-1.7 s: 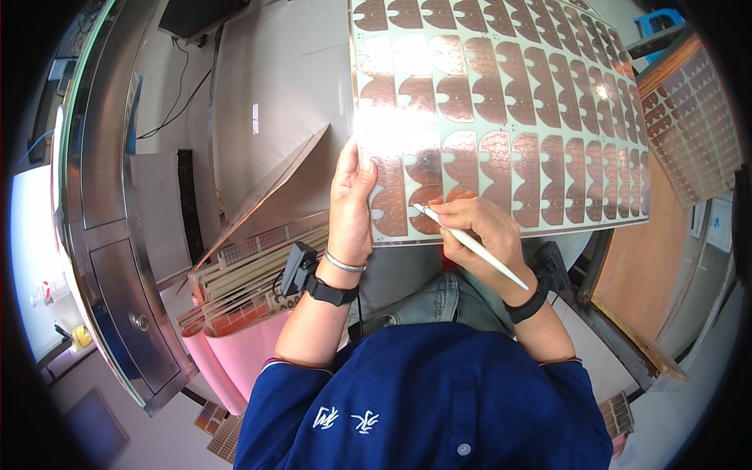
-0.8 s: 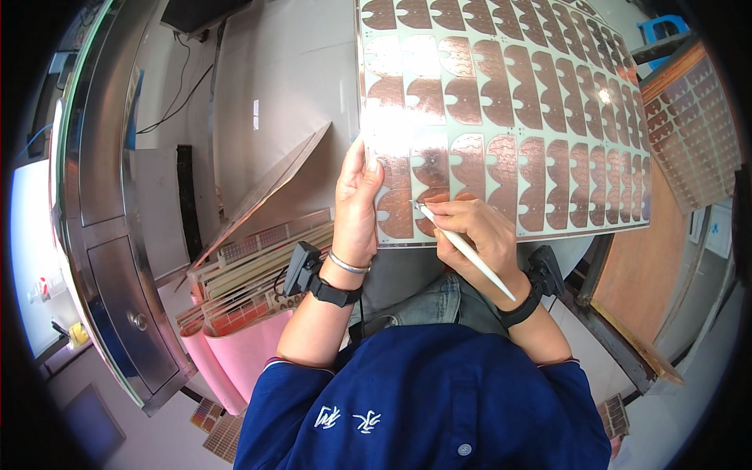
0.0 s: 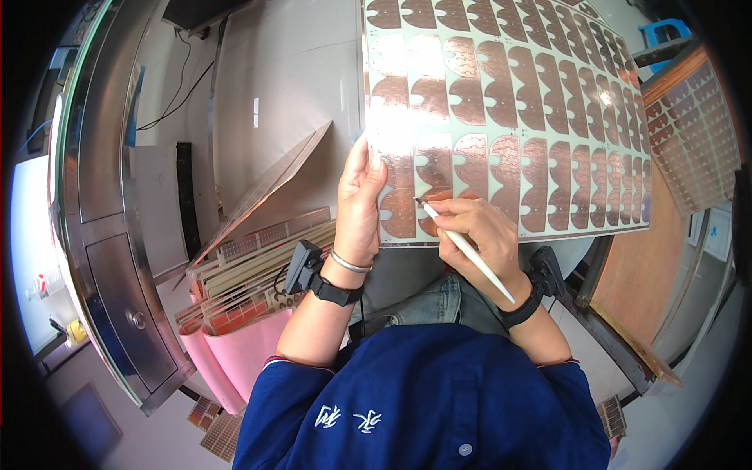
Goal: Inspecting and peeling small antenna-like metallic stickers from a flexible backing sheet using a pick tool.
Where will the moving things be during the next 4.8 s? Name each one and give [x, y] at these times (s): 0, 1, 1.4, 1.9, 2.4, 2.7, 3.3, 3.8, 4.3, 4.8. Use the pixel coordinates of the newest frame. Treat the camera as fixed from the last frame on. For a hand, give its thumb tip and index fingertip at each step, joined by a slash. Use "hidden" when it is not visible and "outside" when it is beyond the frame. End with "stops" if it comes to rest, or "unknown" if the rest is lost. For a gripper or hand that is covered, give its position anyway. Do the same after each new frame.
white pick tool: [466, 250] [445, 270] [450, 262] [452, 260] [448, 263] [448, 267] [445, 266] [452, 263] [452, 263] [456, 255]
right hand: [443, 226]/[446, 220] [429, 242]/[434, 240] [433, 231]/[437, 233] [436, 230]/[438, 230] [432, 234]/[438, 234] [433, 237]/[438, 237] [433, 233]/[435, 233] [437, 230]/[440, 230] [433, 233]/[439, 232] [435, 227]/[438, 222]

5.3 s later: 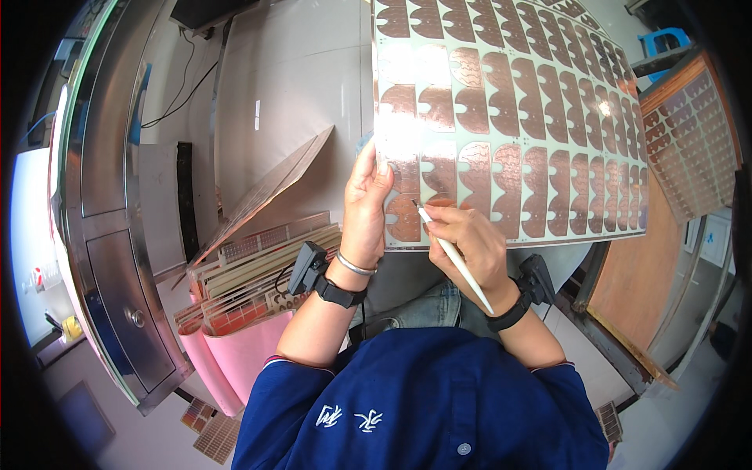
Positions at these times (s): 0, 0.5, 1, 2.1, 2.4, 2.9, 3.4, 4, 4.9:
white pick tool: [455, 257] [454, 256] [455, 257] [456, 257] [460, 252] [480, 215] [474, 222] [559, 209] [634, 248]
right hand: [436, 231]/[439, 228] [434, 231]/[437, 228] [433, 234]/[438, 229] [433, 232]/[438, 227] [433, 233]/[436, 222] [450, 215]/[440, 206] [445, 220]/[439, 212] [535, 198]/[526, 184] [639, 230]/[648, 231]

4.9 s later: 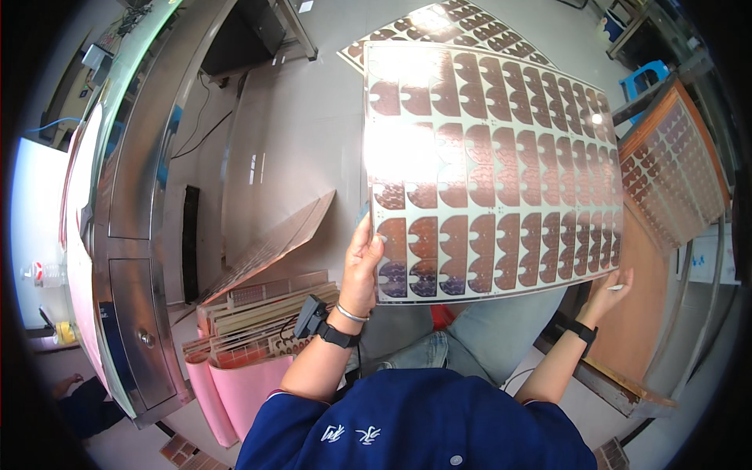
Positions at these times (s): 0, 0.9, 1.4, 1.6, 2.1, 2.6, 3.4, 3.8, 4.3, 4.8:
copper-patterned flexible sheet: [502, 167] [504, 181] [547, 183] [565, 177] [573, 182] [524, 178] [530, 163] [541, 163] [501, 170] [483, 179]
white pick tool: [616, 288] [624, 304] [636, 327] [638, 332] [640, 335] [635, 336] [642, 343] [644, 351] [644, 326] [620, 285]
left hand: [383, 235]/[379, 206] [373, 232]/[368, 204] [353, 229]/[354, 205] [351, 227]/[355, 203] [346, 223]/[352, 200] [324, 219]/[343, 210] [316, 224]/[328, 212] [313, 213]/[328, 214] [325, 224]/[332, 211] [347, 233]/[351, 227]
right hand: [618, 271]/[629, 270] [627, 276]/[624, 271] [646, 295]/[650, 281] [653, 301]/[660, 282] [656, 301]/[662, 280] [644, 309]/[646, 292] [654, 311]/[655, 297] [655, 316]/[655, 301] [655, 289]/[652, 277] [618, 264]/[615, 259]

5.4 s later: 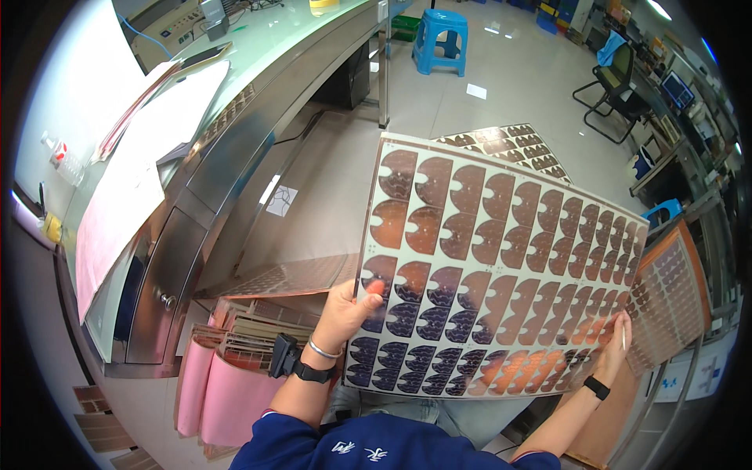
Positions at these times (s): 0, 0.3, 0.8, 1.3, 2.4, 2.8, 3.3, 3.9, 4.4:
copper-patterned flexible sheet: [499, 273] [543, 252] [557, 284] [542, 271] [537, 283] [561, 290] [567, 287] [561, 262] [567, 257]
white pick tool: [624, 336] [663, 347] hidden hidden [613, 418] [614, 415] [614, 416] [607, 416] [608, 412]
left hand: [380, 291]/[383, 285] [364, 272]/[372, 262] [438, 276]/[431, 225] [415, 254]/[434, 237] [392, 259]/[396, 239] [375, 264]/[379, 246] stops
right hand: [623, 317]/[620, 308] [663, 320]/[663, 308] [641, 338]/[641, 321] [630, 359]/[630, 342] [625, 385]/[629, 370] [624, 387]/[631, 369] [622, 386]/[630, 365] [611, 392]/[619, 368] [608, 392]/[618, 368]

